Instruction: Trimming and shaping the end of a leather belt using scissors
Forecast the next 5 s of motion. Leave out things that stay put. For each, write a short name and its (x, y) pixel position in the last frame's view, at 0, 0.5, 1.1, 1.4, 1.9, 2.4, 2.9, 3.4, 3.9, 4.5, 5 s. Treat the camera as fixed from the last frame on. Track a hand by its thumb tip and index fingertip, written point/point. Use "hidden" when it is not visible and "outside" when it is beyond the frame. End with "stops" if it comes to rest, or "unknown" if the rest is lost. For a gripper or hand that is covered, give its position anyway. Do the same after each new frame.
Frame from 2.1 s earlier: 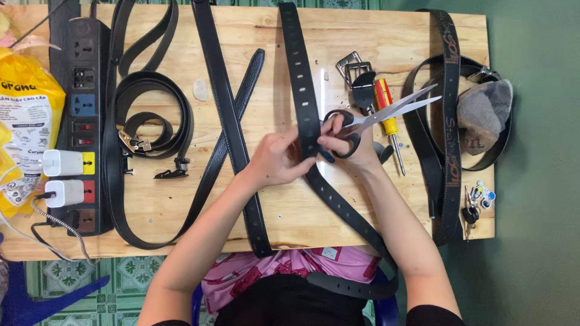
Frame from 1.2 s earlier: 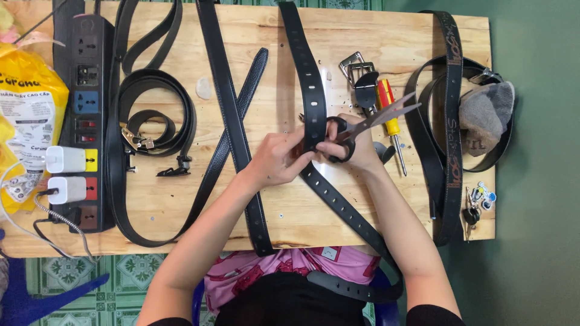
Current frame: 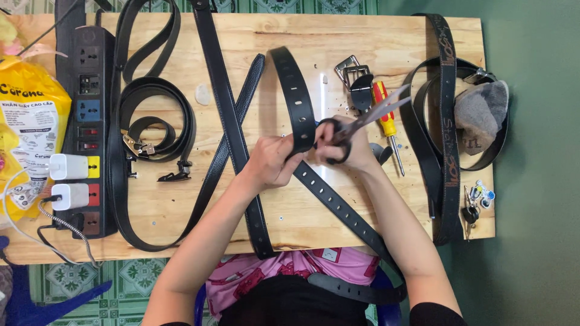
black-handled scissors: (357, 125) (363, 130) (331, 143) (331, 143) (342, 138) (367, 132) (333, 141) (369, 127) (343, 146) (376, 123) (377, 119)
left hand: (302, 153)/(302, 143) (307, 150)/(302, 139) (296, 148)/(294, 134) (295, 146)/(297, 135) (291, 141)/(295, 135) (301, 145)/(299, 145) (296, 134)/(299, 122) (306, 160)/(303, 144) (299, 152)/(297, 115) (305, 170)/(315, 143) (297, 167)/(304, 157)
right hand: (312, 155)/(326, 142) (312, 147)/(328, 139) (300, 160)/(311, 152) (298, 158)/(310, 151) (304, 149)/(317, 141) (312, 142)/(329, 138) (299, 155)/(311, 149) (315, 135)/(334, 132) (301, 144)/(317, 143) (323, 127)/(339, 128) (329, 122)/(343, 123)

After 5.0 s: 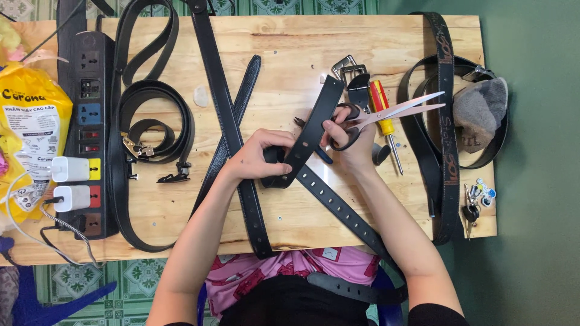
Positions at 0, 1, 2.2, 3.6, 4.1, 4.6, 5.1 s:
black perforated leather belt: (319, 189) (319, 186) (316, 183) (345, 184) (349, 181) (380, 215) (213, 92)
black-handled scissors: (373, 118) (387, 119) (348, 123) (355, 118) (354, 118) (358, 120) (357, 115)
left hand: (293, 167)/(300, 157) (281, 154)/(300, 127) (242, 107)/(253, 95) (353, 227)/(359, 223) (334, 288)/(340, 254) (252, 255)/(249, 239) (176, 273)/(182, 257)
right hand: (325, 121)/(339, 122) (339, 109)/(353, 109) (314, 125)/(326, 121) (329, 115)/(339, 115) (337, 115)/(346, 120) (340, 113)/(351, 113) (336, 112)/(345, 111)

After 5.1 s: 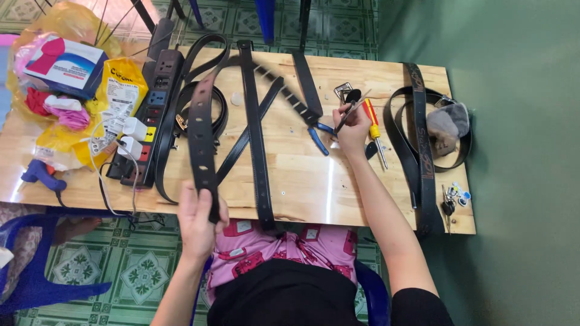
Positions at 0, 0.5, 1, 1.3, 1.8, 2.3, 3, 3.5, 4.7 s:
black perforated leather belt: (254, 67) (278, 137) (297, 17) (271, 4) (293, 59) (295, 62) (297, 76) (295, 79) (286, 77)
black-handled scissors: (350, 112) (328, 126) (338, 119) (338, 115) (335, 114) (350, 100) (346, 100) (340, 99) (315, 121)
left hand: (202, 189)/(209, 181) (245, 210)/(266, 203) outside outside (309, 65)/(299, 65) (319, 84)/(299, 65) (306, 107)/(298, 84) (306, 110)/(295, 85) (295, 113)/(293, 105)
right hand: (334, 110)/(341, 109) (315, 122)/(322, 122) (324, 118)/(329, 118) (324, 114)/(330, 114) (317, 119)/(323, 120) (328, 107)/(329, 113) (323, 111)/(329, 117) (322, 111)/(326, 114) (316, 120)/(327, 112)

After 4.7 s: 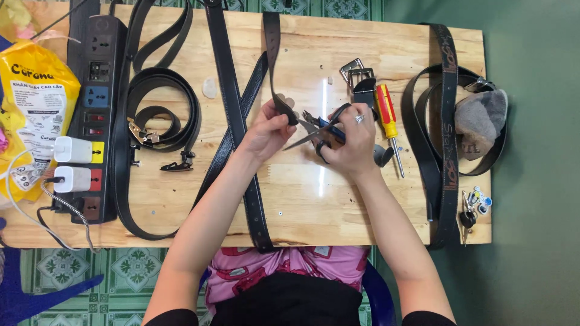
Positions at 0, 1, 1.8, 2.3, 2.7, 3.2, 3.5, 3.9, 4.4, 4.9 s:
black perforated leather belt: (273, 63) (276, 73) (275, 73) (273, 74) (272, 73) (268, 74) (272, 77) (276, 76) (268, 73) (263, 72)
black-handled scissors: (316, 133) (324, 137) (326, 137) (325, 137) (327, 133) (325, 133) (328, 135) (326, 135) (323, 132) (324, 129)
left hand: (289, 118)/(284, 106) (310, 134)/(299, 130) (311, 136)/(301, 128) (309, 134)/(299, 127) (306, 132)/(294, 126) (302, 130)/(290, 126) (304, 132)/(294, 127) (308, 134)/(301, 128) (304, 132)/(296, 127) (303, 124)/(296, 120)
right hand: (317, 132)/(332, 121) (309, 138)/(332, 117) (317, 141)/(338, 121) (320, 134)/(337, 124) (322, 133)/(336, 128) (325, 126)/(340, 135) (308, 139)/(337, 114) (311, 139)/(337, 111) (315, 132)/(341, 111) (324, 127)/(342, 119)

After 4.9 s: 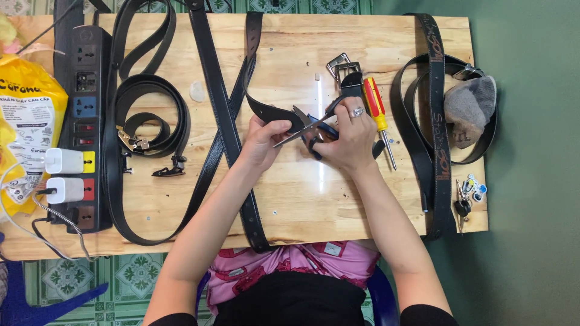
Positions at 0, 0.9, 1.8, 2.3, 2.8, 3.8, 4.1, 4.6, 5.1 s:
right hand: (312, 124)/(329, 115) (324, 120)/(332, 125) (319, 124)/(330, 115) (331, 127)/(335, 127) (321, 128)/(329, 110) (324, 122)/(336, 128) (317, 125)/(329, 113) (322, 122)/(333, 117) (332, 125)/(332, 124)

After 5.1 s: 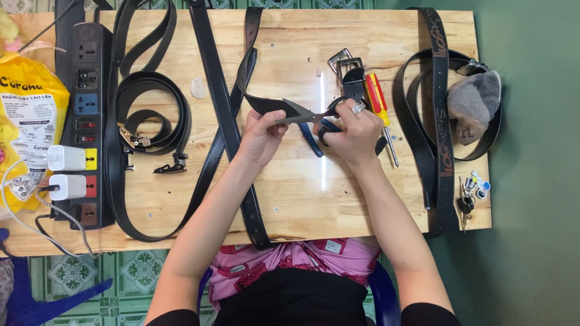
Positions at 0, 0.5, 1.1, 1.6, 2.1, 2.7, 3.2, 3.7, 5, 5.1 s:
black-handled scissors: (313, 118) (317, 119) (315, 119) (324, 120) (311, 126) (311, 123) (319, 124) (312, 126) (308, 122) (307, 122)
right hand: (334, 121)/(333, 120) (320, 117)/(328, 118) (326, 118)/(334, 117) (315, 120)/(332, 119) (313, 122)/(331, 114) (322, 115)/(335, 124) (320, 123)/(332, 115) (316, 119)/(333, 118) (308, 125)/(329, 115) (309, 126)/(328, 115)

